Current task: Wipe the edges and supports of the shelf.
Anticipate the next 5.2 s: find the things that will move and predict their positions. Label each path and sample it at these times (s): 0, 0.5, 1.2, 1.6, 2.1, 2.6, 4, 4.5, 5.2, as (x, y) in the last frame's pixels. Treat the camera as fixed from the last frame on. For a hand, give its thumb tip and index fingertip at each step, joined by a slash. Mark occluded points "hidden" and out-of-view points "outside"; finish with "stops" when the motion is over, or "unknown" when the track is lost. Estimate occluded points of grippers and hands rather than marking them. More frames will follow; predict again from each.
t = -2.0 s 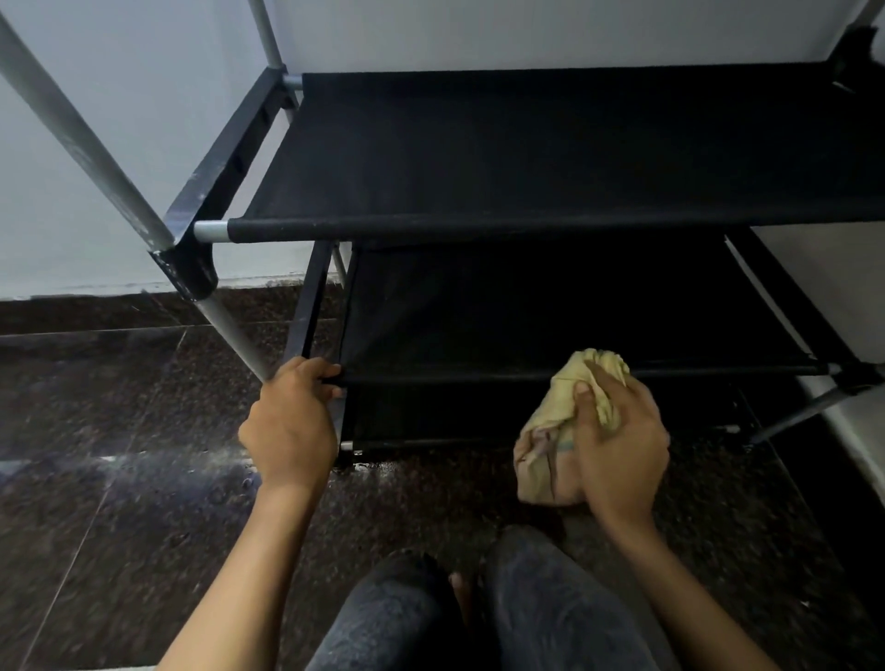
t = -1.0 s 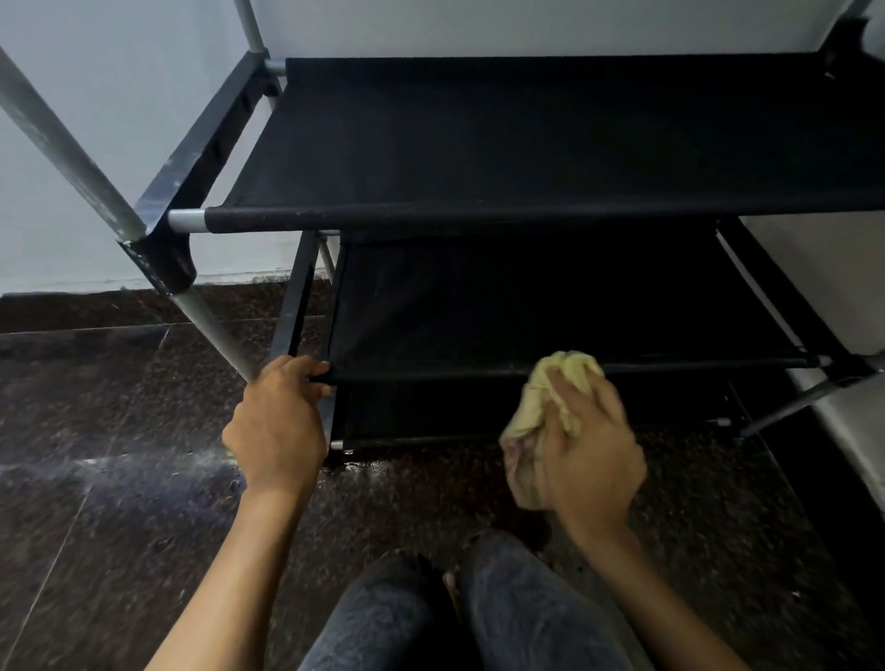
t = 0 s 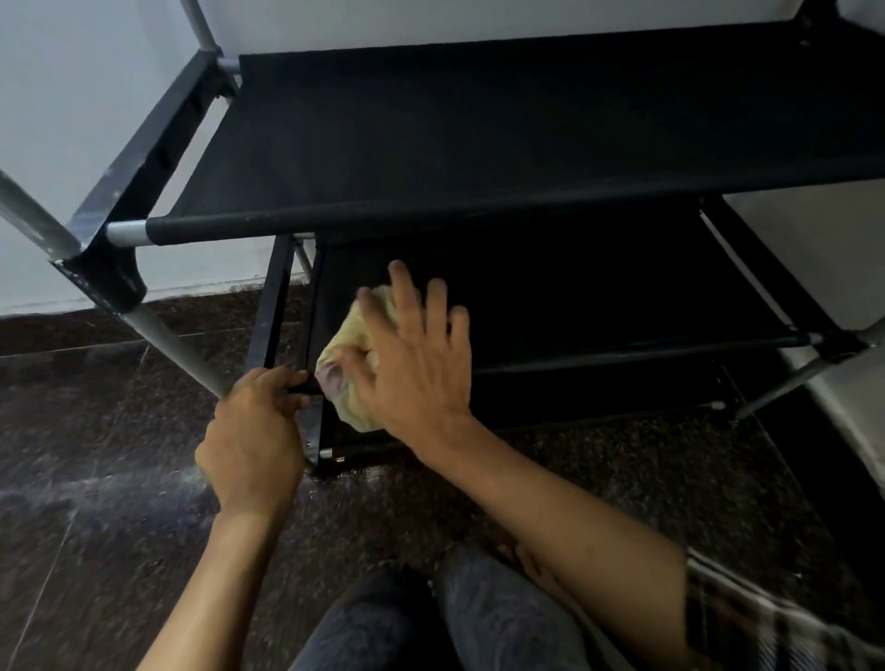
yellow cleaning cloth: (359, 357) (545, 342) (526, 347) (441, 347) (560, 344) (544, 345) (676, 366) (644, 361) (655, 361)
left hand: (288, 387)/(305, 375) (277, 387)/(304, 370) (280, 385)/(304, 370) (277, 389)/(303, 371) (272, 391)/(303, 368) (273, 390)/(302, 370) (290, 396)/(300, 367) (545, 364)/(549, 345) (545, 364)/(562, 349)
right hand: (338, 352)/(371, 289) (525, 372)/(520, 341) (499, 365)/(499, 343) (407, 375)/(404, 359) (534, 355)/(537, 338) (515, 367)/(523, 344) (656, 356)/(674, 340) (620, 345)/(654, 325) (617, 357)/(629, 339)

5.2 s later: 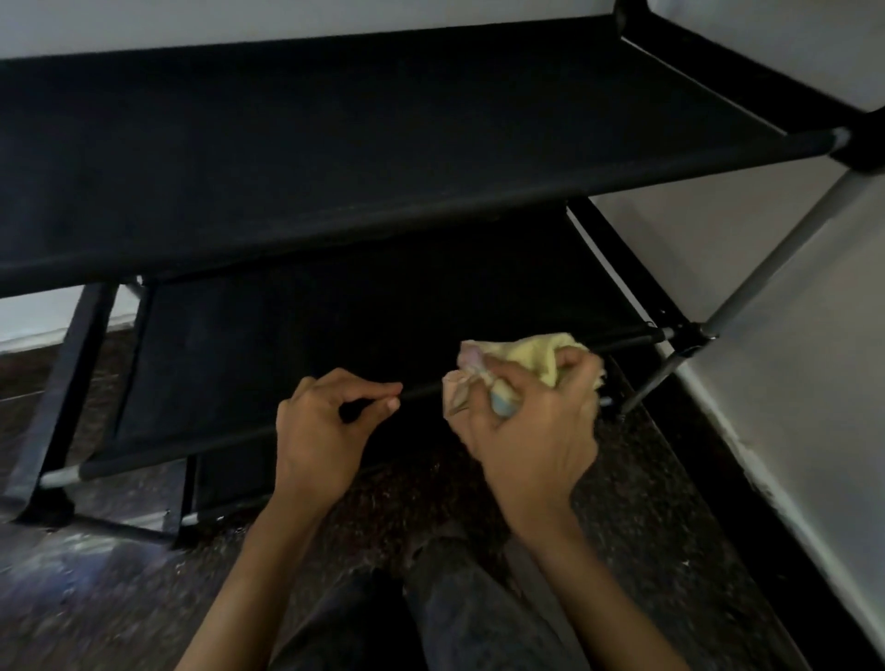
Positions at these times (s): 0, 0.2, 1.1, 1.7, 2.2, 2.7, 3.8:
yellow cleaning cloth: (512, 379) (603, 363) (459, 372) (517, 375) (589, 386) (564, 371) (572, 361)
left hand: (398, 397)/(406, 380) (395, 398)/(401, 384) (392, 407)/(404, 388) (403, 396)/(418, 386) (458, 394)/(486, 371) (459, 394)/(487, 371) (465, 392)/(492, 370)
right hand: (474, 378)/(486, 357) (561, 350)/(583, 343) (398, 399)/(407, 375) (474, 393)/(478, 353) (585, 361)/(591, 343) (557, 351)/(554, 324) (542, 357)/(556, 351)

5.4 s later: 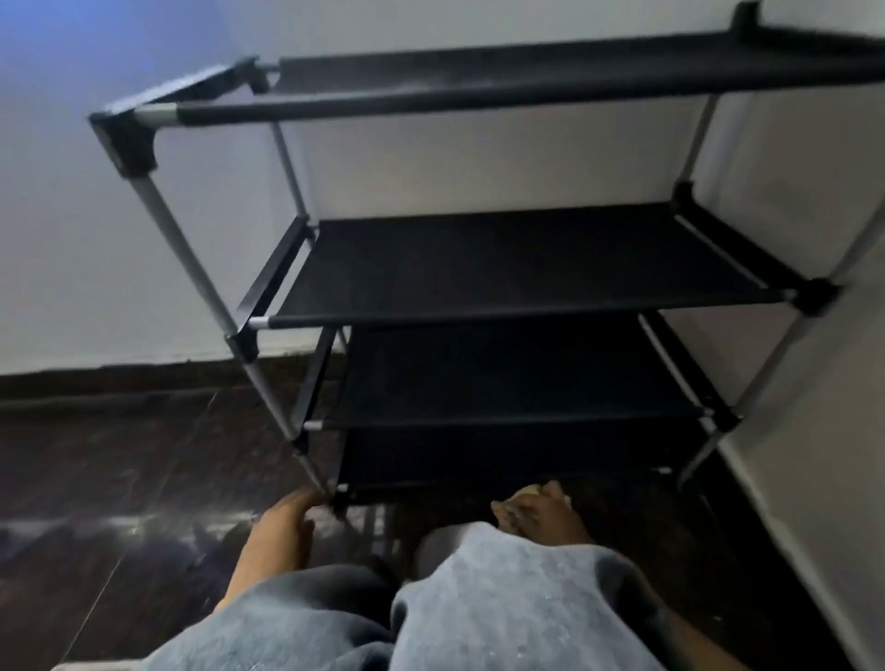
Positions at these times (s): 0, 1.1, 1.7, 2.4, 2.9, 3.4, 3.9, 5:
yellow cleaning cloth: (523, 506) (408, 472) (436, 475) (444, 475) (474, 483) (494, 483) (406, 485) (539, 478)
left hand: (307, 529)/(325, 497) (333, 508)/(331, 457) (337, 510)/(356, 472) (337, 511)/(356, 473) (335, 510)/(354, 471) (336, 507)/(350, 471) (346, 508)/(353, 480) (361, 516)/(354, 485)
right hand: (500, 515)/(496, 515) (387, 509)/(386, 495) (415, 506)/(414, 495) (418, 502)/(420, 495) (448, 490)/(454, 490) (471, 496)/(475, 490) (377, 509)/(379, 501) (517, 478)/(520, 467)

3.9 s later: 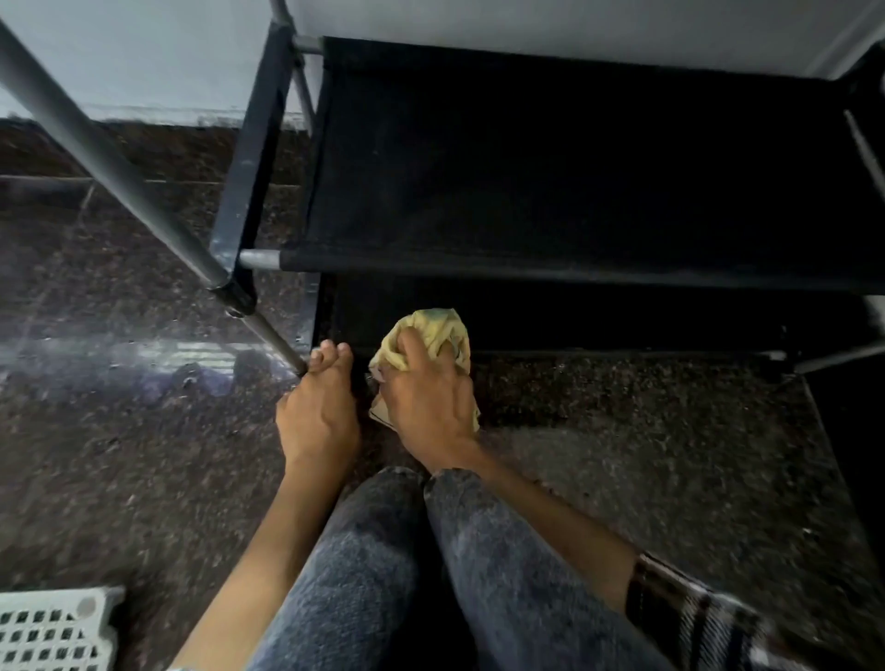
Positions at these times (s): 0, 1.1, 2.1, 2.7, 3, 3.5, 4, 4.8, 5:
yellow cleaning cloth: (422, 353) (620, 358) (623, 383) (538, 386) (621, 390) (442, 384) (605, 394) (686, 374) (642, 370)
left hand: (333, 381)/(340, 339) (354, 391)/(341, 345) (347, 394)/(340, 340) (352, 394)/(337, 340) (375, 389)/(341, 341) (392, 384)/(340, 339) (399, 393)/(341, 342) (599, 401)/(581, 324) (606, 412)/(577, 329)
right hand: (380, 385)/(381, 373) (590, 356)/(589, 338) (616, 364)/(683, 330) (526, 380)/(547, 324) (613, 372)/(641, 330) (413, 386)/(446, 319) (599, 364)/(632, 321) (682, 371)/(693, 335) (632, 377)/(640, 335)

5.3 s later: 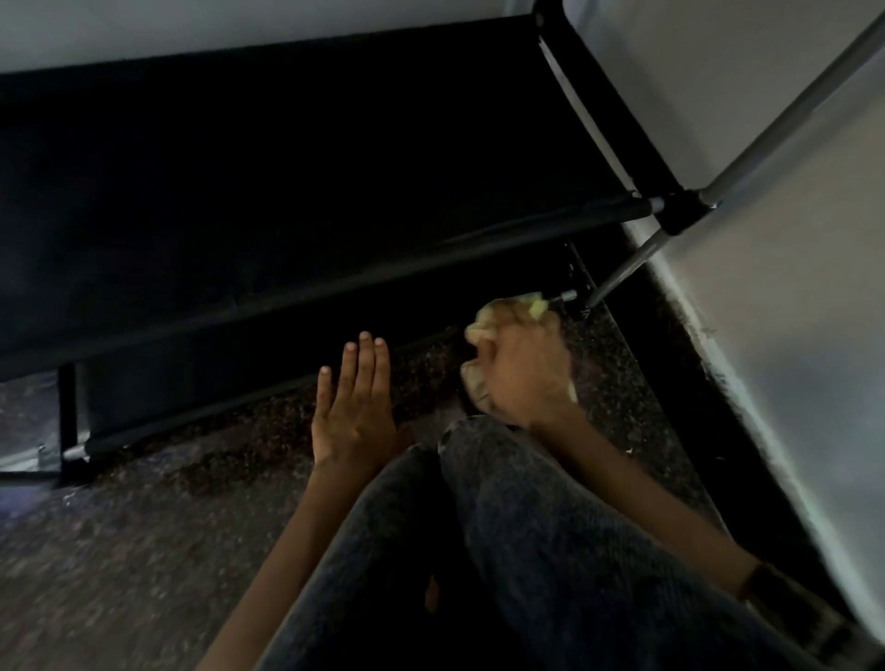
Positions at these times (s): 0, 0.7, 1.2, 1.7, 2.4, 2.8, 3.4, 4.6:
yellow cleaning cloth: (498, 343) (435, 366) (462, 352) (430, 364) (473, 345) (522, 355) (542, 344) (536, 342)
left hand: (421, 406)/(373, 330) (400, 388)/(364, 326) (411, 406)/(364, 329) (395, 390)/(364, 328) (407, 405)/(360, 331) stops
right hand: (475, 330)/(483, 321) (401, 367)/(400, 334) (431, 368)/(427, 318) (399, 378)/(392, 331) (455, 364)/(453, 331) (514, 364)/(506, 321) (523, 344)/(529, 304) (521, 341)/(531, 327)

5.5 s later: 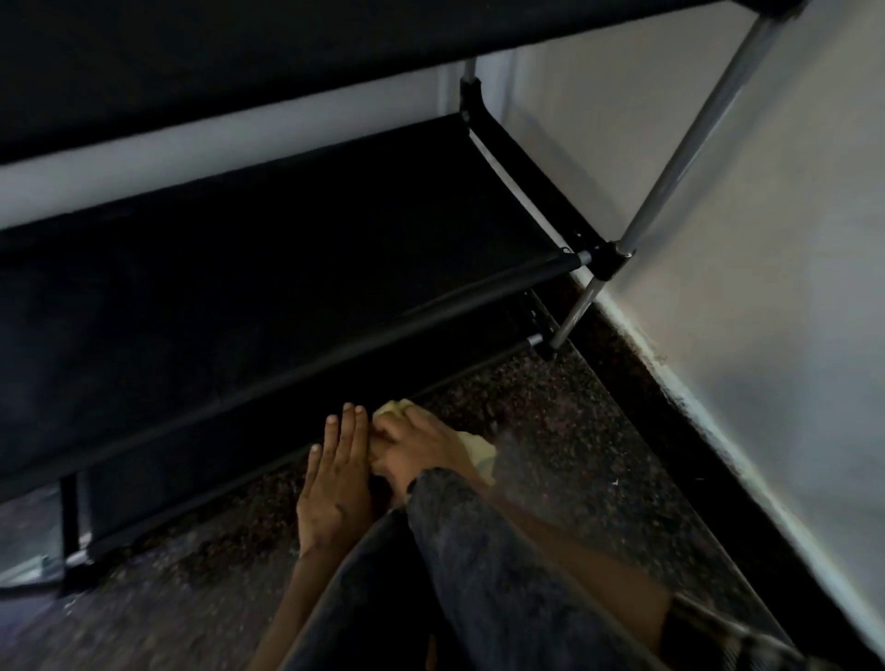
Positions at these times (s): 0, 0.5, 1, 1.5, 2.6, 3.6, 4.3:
yellow cleaning cloth: (431, 437) (565, 433) (850, 353) hidden hidden hidden hidden
left hand: (389, 460)/(349, 396) (293, 495)/(281, 412) outside unknown
right hand: (376, 458)/(365, 419) (561, 393)/(554, 361) outside unknown

